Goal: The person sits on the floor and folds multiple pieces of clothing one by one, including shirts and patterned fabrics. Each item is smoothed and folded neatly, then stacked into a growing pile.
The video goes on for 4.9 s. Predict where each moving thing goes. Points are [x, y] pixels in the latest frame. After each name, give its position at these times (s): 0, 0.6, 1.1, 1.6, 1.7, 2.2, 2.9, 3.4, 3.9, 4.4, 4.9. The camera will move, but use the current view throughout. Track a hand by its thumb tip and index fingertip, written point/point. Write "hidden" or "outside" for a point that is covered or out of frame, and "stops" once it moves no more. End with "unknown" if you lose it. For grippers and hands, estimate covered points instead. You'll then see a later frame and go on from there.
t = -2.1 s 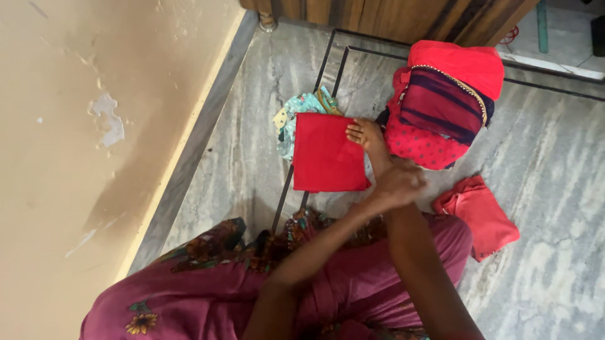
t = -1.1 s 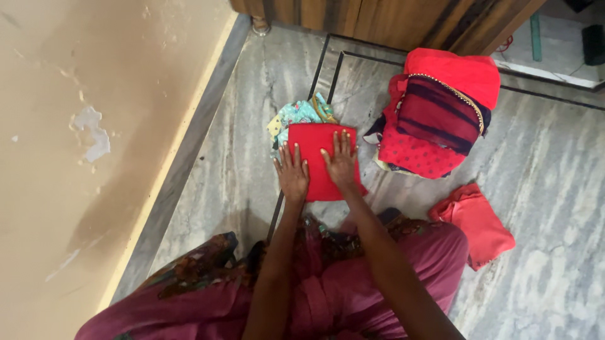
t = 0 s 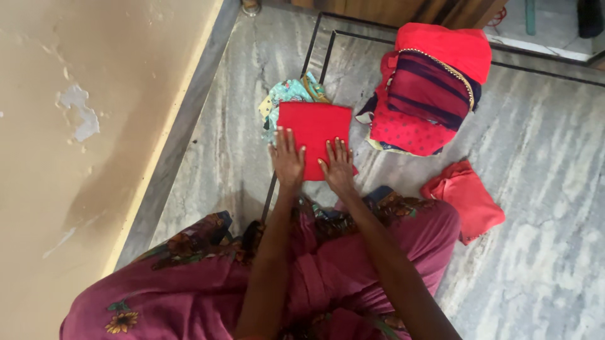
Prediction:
left hand: [304, 144]/[288, 127] [335, 131]/[324, 109] [307, 139]/[293, 120] [307, 148]/[297, 130] [308, 147]/[297, 130] [317, 147]/[305, 128] [346, 157]/[345, 149] [354, 172]/[355, 160] [318, 147]/[312, 128] [297, 143]/[277, 127] [333, 143]/[326, 120]
right hand: [319, 160]/[329, 141] [322, 162]/[331, 143] [311, 151]/[317, 132] [299, 134]/[307, 113] [311, 134]/[323, 115] [362, 145]/[360, 143] [352, 161]/[350, 160] [357, 160]/[354, 160] [320, 161]/[323, 142] [333, 161]/[344, 143] [319, 173]/[325, 156]

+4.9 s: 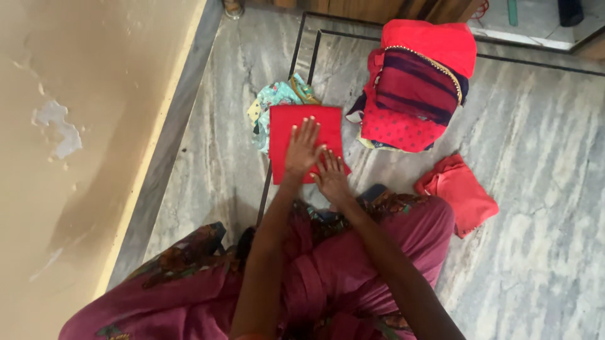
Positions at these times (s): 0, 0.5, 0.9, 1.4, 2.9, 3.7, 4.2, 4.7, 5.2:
folded plain red cloth: [306, 144] [306, 144] [306, 144] [306, 144] [306, 144] [306, 144] [306, 145] [304, 153] [311, 86]
left hand: [325, 145]/[317, 122] [283, 127]/[264, 112] [305, 149]/[294, 130] [304, 149]/[294, 131] [325, 158]/[319, 140] [284, 128]/[262, 113] [300, 125]/[288, 103] [293, 133]/[293, 122] [309, 117]/[315, 104]
right hand: [312, 175]/[317, 158] [311, 166]/[318, 147] [277, 142]/[279, 121] [310, 137]/[324, 121] [311, 170]/[316, 152] [309, 169]/[318, 150] [309, 168]/[319, 150] [320, 161]/[332, 147] [356, 148]/[340, 143]

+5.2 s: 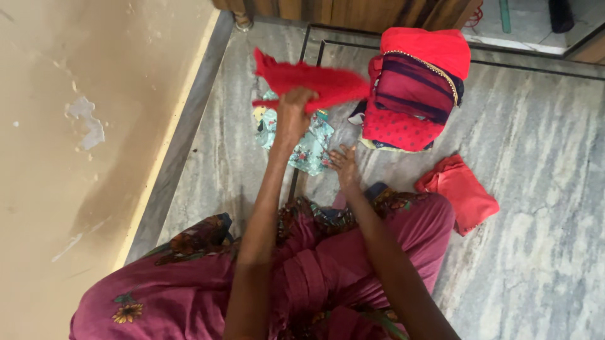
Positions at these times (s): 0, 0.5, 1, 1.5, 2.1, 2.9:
folded plain red cloth: [308, 83] [304, 132] [309, 139] [317, 135] [315, 142] [310, 148]
left hand: [307, 112]/[312, 99] [326, 144]/[320, 129] [290, 126]/[273, 110] [300, 135]/[295, 130] [299, 138]/[278, 128] [289, 153]/[277, 144]
right hand: [354, 144]/[339, 141] [332, 153]/[337, 144] [327, 158]/[333, 148] [337, 151]/[349, 142] [338, 152]/[344, 142] [318, 157]/[341, 136]

